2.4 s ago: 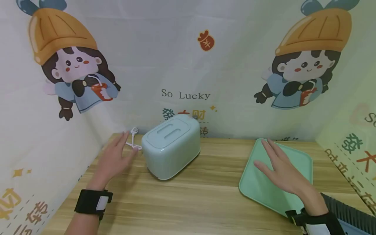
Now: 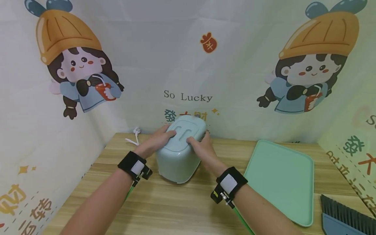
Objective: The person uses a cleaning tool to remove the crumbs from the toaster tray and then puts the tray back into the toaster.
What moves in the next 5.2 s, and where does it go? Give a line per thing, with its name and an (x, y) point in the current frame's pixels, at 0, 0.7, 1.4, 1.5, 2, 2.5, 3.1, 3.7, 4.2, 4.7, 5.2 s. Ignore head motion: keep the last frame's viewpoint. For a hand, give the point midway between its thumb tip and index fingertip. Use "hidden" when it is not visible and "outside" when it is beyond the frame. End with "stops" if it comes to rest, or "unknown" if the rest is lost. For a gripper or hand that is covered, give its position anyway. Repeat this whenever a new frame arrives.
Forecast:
mint green toaster: (181, 149) (190, 148) (195, 147) stops
white power cord with plug: (136, 140) (143, 143) (142, 148) stops
left hand: (171, 126) (177, 127) (181, 128) (182, 128) (181, 128) (182, 124) (190, 129) stops
right hand: (192, 133) (199, 128) (203, 126) (203, 126) (204, 128) (212, 156) (200, 174) (195, 172) stops

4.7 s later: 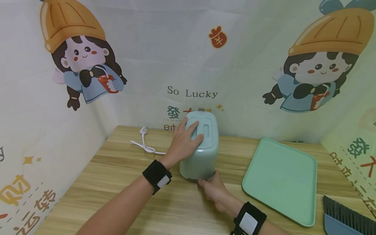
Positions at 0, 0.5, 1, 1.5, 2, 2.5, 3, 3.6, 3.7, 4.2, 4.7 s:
metal crumb tray: (196, 181) (197, 185) (197, 186) (197, 188) (196, 189) (197, 191) (196, 193) (196, 193) (196, 193) (197, 195) (197, 198)
right hand: (198, 171) (198, 171) (201, 173) (199, 182) (197, 184) (197, 186) (197, 187) (196, 189) (196, 190) (197, 193) (198, 196)

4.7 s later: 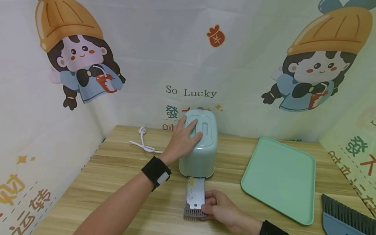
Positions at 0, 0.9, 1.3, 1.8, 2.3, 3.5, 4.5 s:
metal crumb tray: (196, 198) (196, 201) (196, 204) (202, 207) (217, 207) (238, 163) (234, 166)
right hand: (196, 197) (197, 203) (197, 207) (202, 213) (218, 212) (235, 169) (231, 172)

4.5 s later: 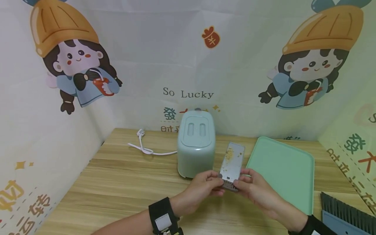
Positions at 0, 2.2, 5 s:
green plastic serving tray: (280, 176) hidden (246, 173)

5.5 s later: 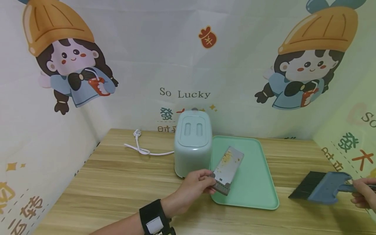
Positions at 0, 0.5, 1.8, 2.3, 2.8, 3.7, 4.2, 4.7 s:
metal crumb tray: (227, 170) (229, 174) (219, 189) (220, 188) (232, 189) (231, 186) (231, 187) (228, 182)
blue hand brush: (324, 188) (317, 172) (246, 166) (243, 169) (244, 164) (244, 160) (243, 159) (256, 161)
right hand: (339, 176) (336, 152) (257, 143) (254, 147) (257, 143) (254, 141) (256, 140) (267, 141)

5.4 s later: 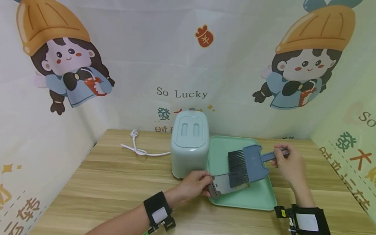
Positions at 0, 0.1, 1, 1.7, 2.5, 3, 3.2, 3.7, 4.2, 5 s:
metal crumb tray: (227, 183) (227, 183) (227, 183) (226, 182) (228, 180) (227, 180) (226, 179) (226, 177) stops
blue hand brush: (253, 164) (257, 163) (260, 166) (256, 167) (263, 155) (267, 149) (265, 151) (265, 148) (267, 151) (264, 155)
left hand: (209, 176) (208, 176) (208, 176) (208, 174) (209, 172) (208, 172) (208, 171) stops
right hand: (265, 145) (268, 145) (269, 145) (264, 145) (276, 140) (283, 139) (279, 139) (280, 136) (280, 137) (275, 139)

